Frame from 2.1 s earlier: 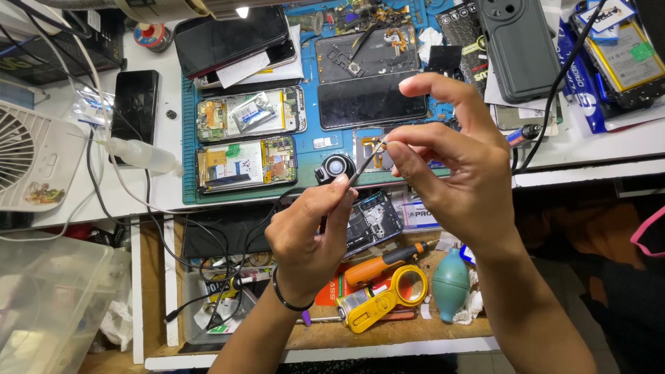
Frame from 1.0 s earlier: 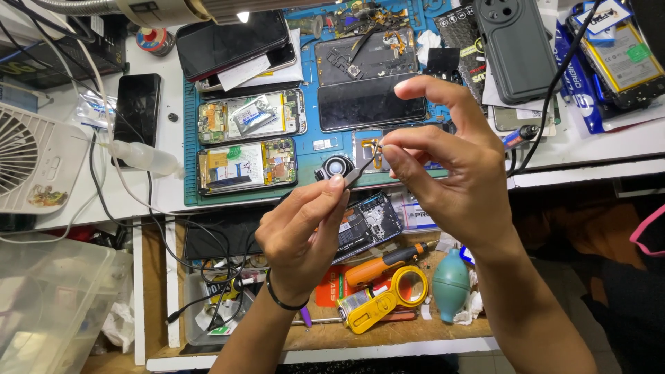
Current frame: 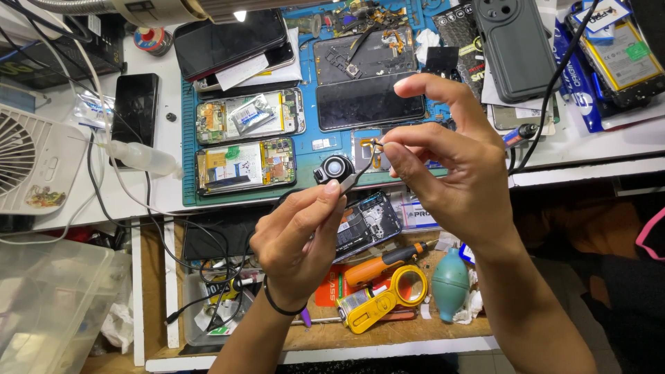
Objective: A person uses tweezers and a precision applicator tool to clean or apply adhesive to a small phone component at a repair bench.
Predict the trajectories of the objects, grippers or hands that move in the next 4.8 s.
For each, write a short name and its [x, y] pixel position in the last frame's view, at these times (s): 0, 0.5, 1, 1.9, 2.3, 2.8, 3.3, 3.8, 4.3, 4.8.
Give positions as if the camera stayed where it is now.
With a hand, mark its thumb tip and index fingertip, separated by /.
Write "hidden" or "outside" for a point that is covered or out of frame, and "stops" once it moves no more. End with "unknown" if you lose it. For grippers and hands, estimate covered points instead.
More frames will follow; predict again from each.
right hand: [387, 147]/[381, 146] [389, 152]/[383, 151] [386, 154]/[380, 156] stops

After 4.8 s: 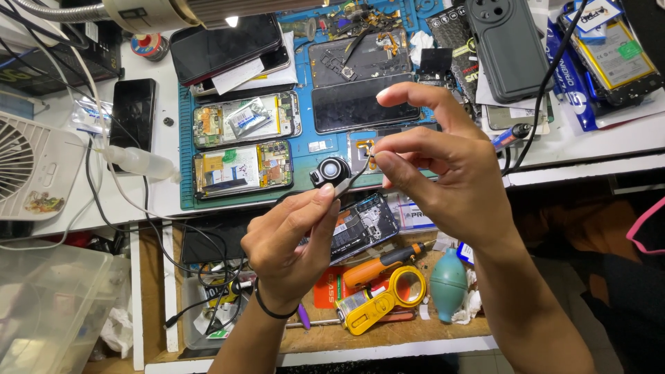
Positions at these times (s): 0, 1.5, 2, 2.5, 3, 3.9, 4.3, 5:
curved metal tweezers: [339, 189] [292, 198] [288, 196] [287, 197] [287, 198] hidden hidden [207, 218]
tiny phone component: [371, 153] [401, 157] [399, 173] [412, 159] [416, 158] [388, 185] [398, 177] hidden
round black UV lamp: [331, 171] [331, 171] [331, 171] [331, 171] [331, 171] [331, 171] [327, 171] [261, 199]
left hand: [337, 203]/[333, 197] [297, 205]/[282, 203] [293, 203]/[277, 201] [292, 202]/[275, 200] [293, 202]/[275, 200] [349, 191]/[321, 158] [340, 183]/[308, 178] [268, 206]/[223, 211]
right hand: [379, 160]/[371, 159] [407, 160]/[405, 150] [407, 174]/[406, 169] [420, 162]/[417, 156] [423, 156]/[418, 158] [397, 186]/[393, 185] [408, 179]/[403, 181] [330, 186]/[327, 187]

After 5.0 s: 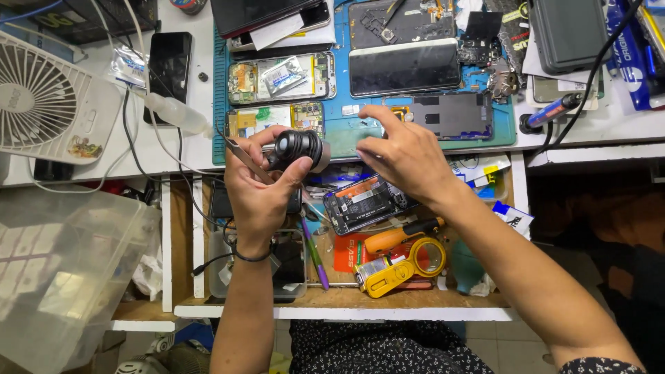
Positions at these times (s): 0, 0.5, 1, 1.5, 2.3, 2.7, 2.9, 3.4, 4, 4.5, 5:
curved metal tweezers: [249, 163] [237, 172] [236, 173] [236, 174] [236, 173] [246, 171] [281, 179] [259, 154] [370, 190] [378, 181] [377, 181]
round black UV lamp: [300, 151] [287, 155] [286, 155] [286, 157] [288, 157] [297, 155] [332, 171] [341, 217] [336, 242] [346, 230] [342, 227]
left hand: [307, 157]/[264, 159] [287, 162]/[248, 166] [284, 164]/[246, 168] [285, 166]/[246, 168] [286, 166]/[247, 169] [295, 165]/[258, 168] [341, 179]/[296, 180] [257, 151]/[283, 158] [337, 172]/[359, 141] [364, 269]/[331, 218] [355, 252]/[333, 217]
right hand: [364, 148]/[361, 148] [351, 142]/[352, 142] [346, 135]/[351, 140] [345, 134]/[346, 137] [353, 136]/[348, 135] [358, 179]/[353, 154] [340, 205]/[348, 149] [347, 240]/[337, 191] [348, 264]/[331, 213] [353, 248]/[339, 201] [354, 247]/[340, 199]

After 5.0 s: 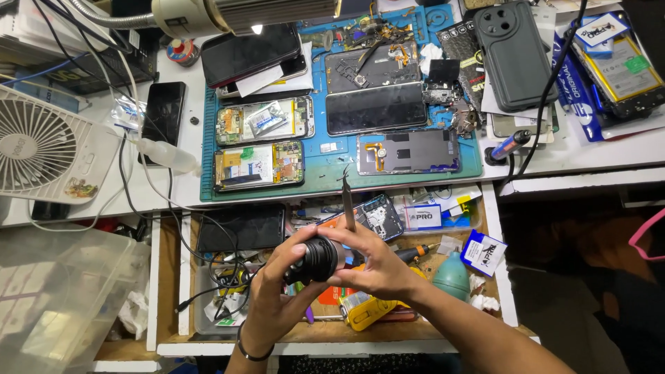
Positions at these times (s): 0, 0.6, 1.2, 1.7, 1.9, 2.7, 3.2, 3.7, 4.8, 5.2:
curved metal tweezers: [349, 213] [593, 192] [576, 191] [532, 219] [532, 221] [535, 224] [532, 219] [401, 188] [340, 208] [353, 221]
round black UV lamp: [314, 259] [167, 242] [183, 234] [319, 183] [319, 177] stops
left hand: [328, 283]/[302, 249] [163, 269]/[147, 235] [184, 257]/[149, 236] [329, 200]/[314, 178] [329, 193]/[317, 171] [327, 189]/[319, 168] [330, 188]/[321, 167] [364, 224]/[369, 182] [342, 214]/[363, 213] [350, 229]/[365, 230]
right hand: [329, 277]/[316, 231] [643, 233]/[615, 173] [626, 230]/[594, 155] [443, 245]/[429, 193] [444, 246]/[427, 197] [449, 248]/[429, 202] [449, 245]/[428, 200] [395, 229]/[364, 239] [345, 235]/[350, 259] [348, 237]/[339, 260]

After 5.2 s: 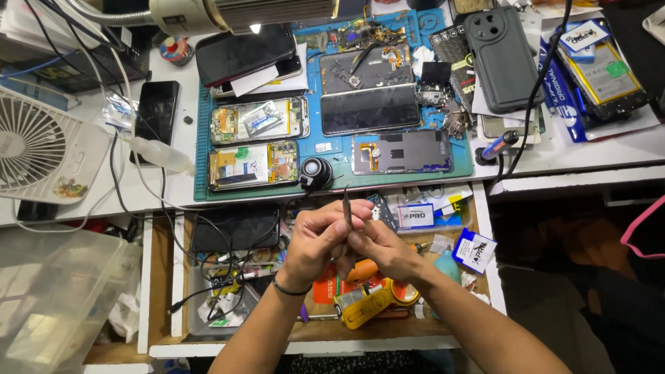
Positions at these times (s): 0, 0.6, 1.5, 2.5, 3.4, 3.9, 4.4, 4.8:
curved metal tweezers: [348, 218] [341, 209] [343, 204] [341, 217] [340, 214] [345, 208] [340, 214] [334, 213]
left hand: [346, 226]/[360, 227] [350, 213]/[361, 223] [351, 214]/[359, 207] [348, 226]/[361, 213] [345, 223]/[346, 221] [347, 211]/[351, 205] [349, 222]/[339, 224] [347, 224]/[344, 222]
right hand: [344, 234]/[334, 257] [337, 233]/[332, 250] [352, 219]/[353, 254] [351, 223]/[362, 253] [352, 218]/[356, 251] [358, 211]/[365, 243] [351, 223]/[355, 255] [352, 224]/[356, 252]

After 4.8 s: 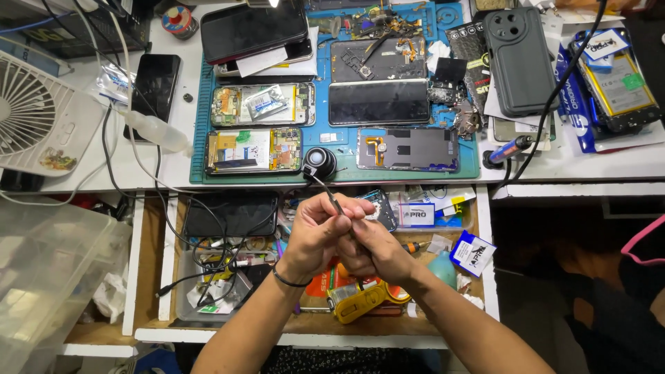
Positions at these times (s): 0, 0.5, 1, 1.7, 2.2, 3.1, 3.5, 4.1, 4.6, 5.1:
curved metal tweezers: [338, 208] [339, 214] [350, 203] [341, 210] [397, 191] [450, 165] [453, 163] [435, 166] [407, 174] [380, 204]
opened phone with orange-labelled battery: [375, 208] [375, 208] [375, 208] [375, 208] [375, 208] [354, 221] [356, 212] stops
crumpled white tissue: hidden hidden hidden hidden hidden hidden [356, 240] [361, 244] [339, 278] [336, 236]
left hand: [351, 220]/[348, 217] [351, 226]/[355, 221] [351, 210]/[360, 202] [352, 222]/[347, 216] [323, 213]/[326, 191] [339, 260]/[331, 230] [340, 235]/[338, 209] [348, 256]/[347, 251] [334, 296]/[322, 287] [334, 248]/[290, 253]
right hand: [355, 220]/[356, 249] [356, 221]/[364, 254] [362, 212]/[372, 247] [357, 220]/[370, 253] [401, 202]/[395, 221] [447, 174]/[431, 181] [456, 176]/[429, 176] [438, 182]/[414, 186] [413, 188]/[390, 198] [390, 214]/[363, 215]

